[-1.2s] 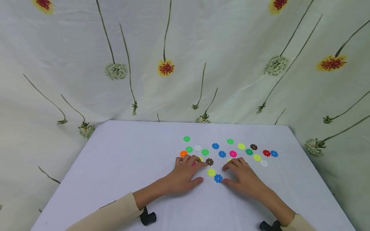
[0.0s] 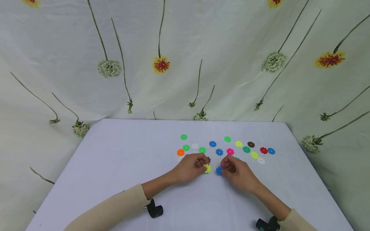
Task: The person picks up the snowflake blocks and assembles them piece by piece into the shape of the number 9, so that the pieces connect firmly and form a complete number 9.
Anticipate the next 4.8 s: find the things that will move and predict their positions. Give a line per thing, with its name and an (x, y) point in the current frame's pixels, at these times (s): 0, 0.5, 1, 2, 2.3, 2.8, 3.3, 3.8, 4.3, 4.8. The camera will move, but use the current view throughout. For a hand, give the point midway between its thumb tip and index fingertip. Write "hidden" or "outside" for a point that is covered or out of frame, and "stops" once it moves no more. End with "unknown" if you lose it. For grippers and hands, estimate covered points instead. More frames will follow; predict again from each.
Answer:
yellow snowflake block: (208, 169) (197, 168) (194, 170) (194, 173) (194, 172) (192, 176) (182, 179) (177, 179) stops
blue snowflake block: (219, 171) (217, 168) (205, 166) (198, 170) (199, 168) (197, 172) (187, 173) (182, 173) stops
left hand: (200, 167) (190, 167) (187, 168) (187, 170) (187, 169) (188, 170) (178, 172) (173, 173) stops
right hand: (213, 170) (211, 167) (198, 165) (193, 170) (195, 170) (193, 174) (191, 166) (182, 161) stops

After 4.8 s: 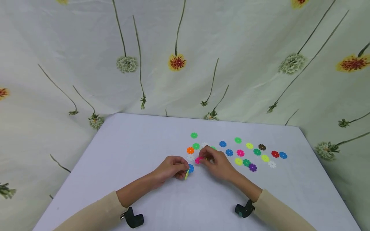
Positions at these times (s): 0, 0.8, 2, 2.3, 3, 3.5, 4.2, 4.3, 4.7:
yellow snowflake block: (187, 174) (190, 175) (195, 180) (191, 180) (182, 177) stops
blue snowflake block: (191, 168) (194, 169) (198, 175) (194, 174) (184, 172) stops
pink snowflake block: (198, 160) (200, 166) (200, 171) (197, 169) (187, 167) stops
left hand: (182, 167) (185, 168) (189, 174) (185, 172) (175, 170) stops
right hand: (192, 159) (193, 165) (193, 171) (190, 168) (185, 158) (184, 158) (185, 156) (186, 156) (185, 159)

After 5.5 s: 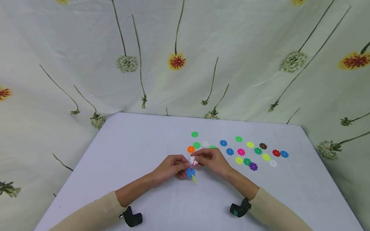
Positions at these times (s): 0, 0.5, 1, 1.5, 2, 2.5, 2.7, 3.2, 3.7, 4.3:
yellow snowflake block: (194, 178) (193, 184) (187, 185) (185, 186) (184, 186) (186, 185) (187, 185) (188, 187) stops
blue snowflake block: (190, 173) (189, 178) (183, 179) (181, 180) (180, 180) (182, 179) (183, 179) (184, 182) (187, 185) (186, 184)
pink snowflake block: (191, 167) (190, 172) (184, 173) (182, 173) (181, 173) (182, 172) (184, 172) (185, 175) stops
white snowflake block: (193, 160) (192, 165) (186, 165) (184, 166) (182, 166) (185, 166) (186, 166) (188, 168) (191, 171) (187, 171)
orange snowflake block: (191, 150) (191, 150) (191, 150) (190, 149) (190, 151) (192, 158) (192, 162) (192, 165) (193, 168) (190, 166)
left hand: (182, 166) (184, 164) (177, 165) (175, 165) (174, 165) (176, 165) (177, 165) (180, 167) (183, 170) (179, 169)
right hand: (187, 156) (185, 159) (185, 155) (184, 149) (184, 149) (186, 156) (186, 161) (187, 164) (188, 168) (188, 156)

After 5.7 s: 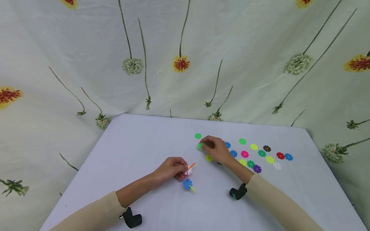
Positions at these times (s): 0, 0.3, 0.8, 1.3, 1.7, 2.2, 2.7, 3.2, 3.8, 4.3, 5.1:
yellow snowflake block: (193, 189) (194, 188) (195, 189) (195, 189) (196, 190) (202, 188) (212, 188) (207, 189) (205, 191) (205, 192) (205, 194)
blue snowflake block: (188, 184) (188, 184) (190, 183) (190, 184) (191, 185) (197, 185) (206, 188) (201, 189) (198, 191) stops
pink snowflake block: (187, 177) (188, 177) (190, 176) (189, 177) (191, 178) (194, 178) (200, 183) (195, 184) (192, 185) stops
white snowflake block: (188, 171) (189, 170) (191, 170) (191, 171) (192, 171) (193, 171) (196, 178) (191, 178) stops
orange snowflake block: (192, 166) (192, 165) (194, 165) (194, 166) (195, 167) (195, 167) (196, 171) (191, 172) stops
light green snowflake block: (201, 146) (200, 154) (200, 160) (200, 161) (199, 162) (198, 160) (196, 165) (192, 165) (189, 167) (190, 166) (193, 167)
light green snowflake block: (198, 136) (198, 136) (198, 136) (198, 136) (198, 136) (198, 136) (198, 136) (198, 136) (198, 135) (197, 135) (201, 150)
left hand: (181, 169) (181, 168) (182, 169) (182, 169) (184, 169) (186, 169) (187, 164) (183, 165) (180, 167) (180, 167) (184, 167)
right hand: (193, 145) (193, 151) (193, 157) (193, 159) (192, 159) (191, 157) (191, 158) (195, 151) (192, 136) (191, 134) (195, 148)

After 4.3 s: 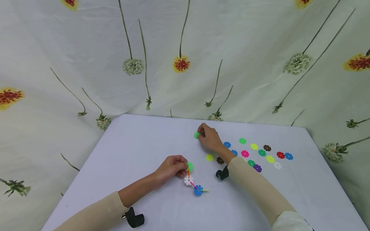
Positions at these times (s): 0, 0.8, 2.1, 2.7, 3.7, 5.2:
yellow snowflake block: (205, 191) (206, 194) (206, 193) (206, 195) (212, 196) (210, 195)
blue snowflake block: (198, 190) (199, 192) (199, 192) (199, 194) (205, 196) (203, 195)
pink snowflake block: (193, 185) (194, 186) (194, 185) (195, 187) (199, 190) (197, 190)
white snowflake block: (188, 180) (191, 181) (191, 180) (191, 181) (194, 185) (192, 184)
orange snowflake block: (189, 173) (192, 174) (192, 173) (193, 174) (195, 179) (192, 178)
light green snowflake block: (197, 135) (201, 149) (200, 162) (200, 164) (198, 167) (197, 166)
left hand: (180, 167) (184, 166) (186, 166) stops
right hand: (191, 134) (195, 147) (195, 162) (193, 164) (199, 157) (198, 157)

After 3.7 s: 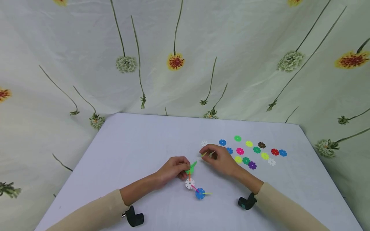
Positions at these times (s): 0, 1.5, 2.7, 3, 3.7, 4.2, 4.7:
yellow snowflake block: (208, 194) (206, 193) (201, 201) (204, 199) (215, 195) (212, 194) (212, 195)
blue snowflake block: (200, 194) (198, 193) (194, 199) (198, 198) (208, 198) (206, 198) (205, 199)
pink snowflake block: (194, 189) (192, 188) (189, 192) (192, 191) (201, 195) (199, 196) (198, 197)
white snowflake block: (190, 184) (188, 183) (186, 187) (189, 186) (196, 193) (193, 193) (192, 194)
orange snowflake block: (190, 177) (188, 176) (188, 179) (190, 179) (194, 186) (190, 186) (190, 187)
light green snowflake block: (190, 170) (188, 169) (191, 174) (192, 173) (190, 178) (187, 179) (187, 180)
light green snowflake block: (194, 165) (192, 164) (195, 169) (195, 169) (193, 172) (189, 173) (189, 174)
yellow snowflake block: (204, 155) (200, 158) (200, 165) (200, 164) (197, 166) (192, 166) (192, 167)
right hand: (194, 156) (193, 155) (192, 161) (192, 161) (190, 158) (195, 145) (197, 143)

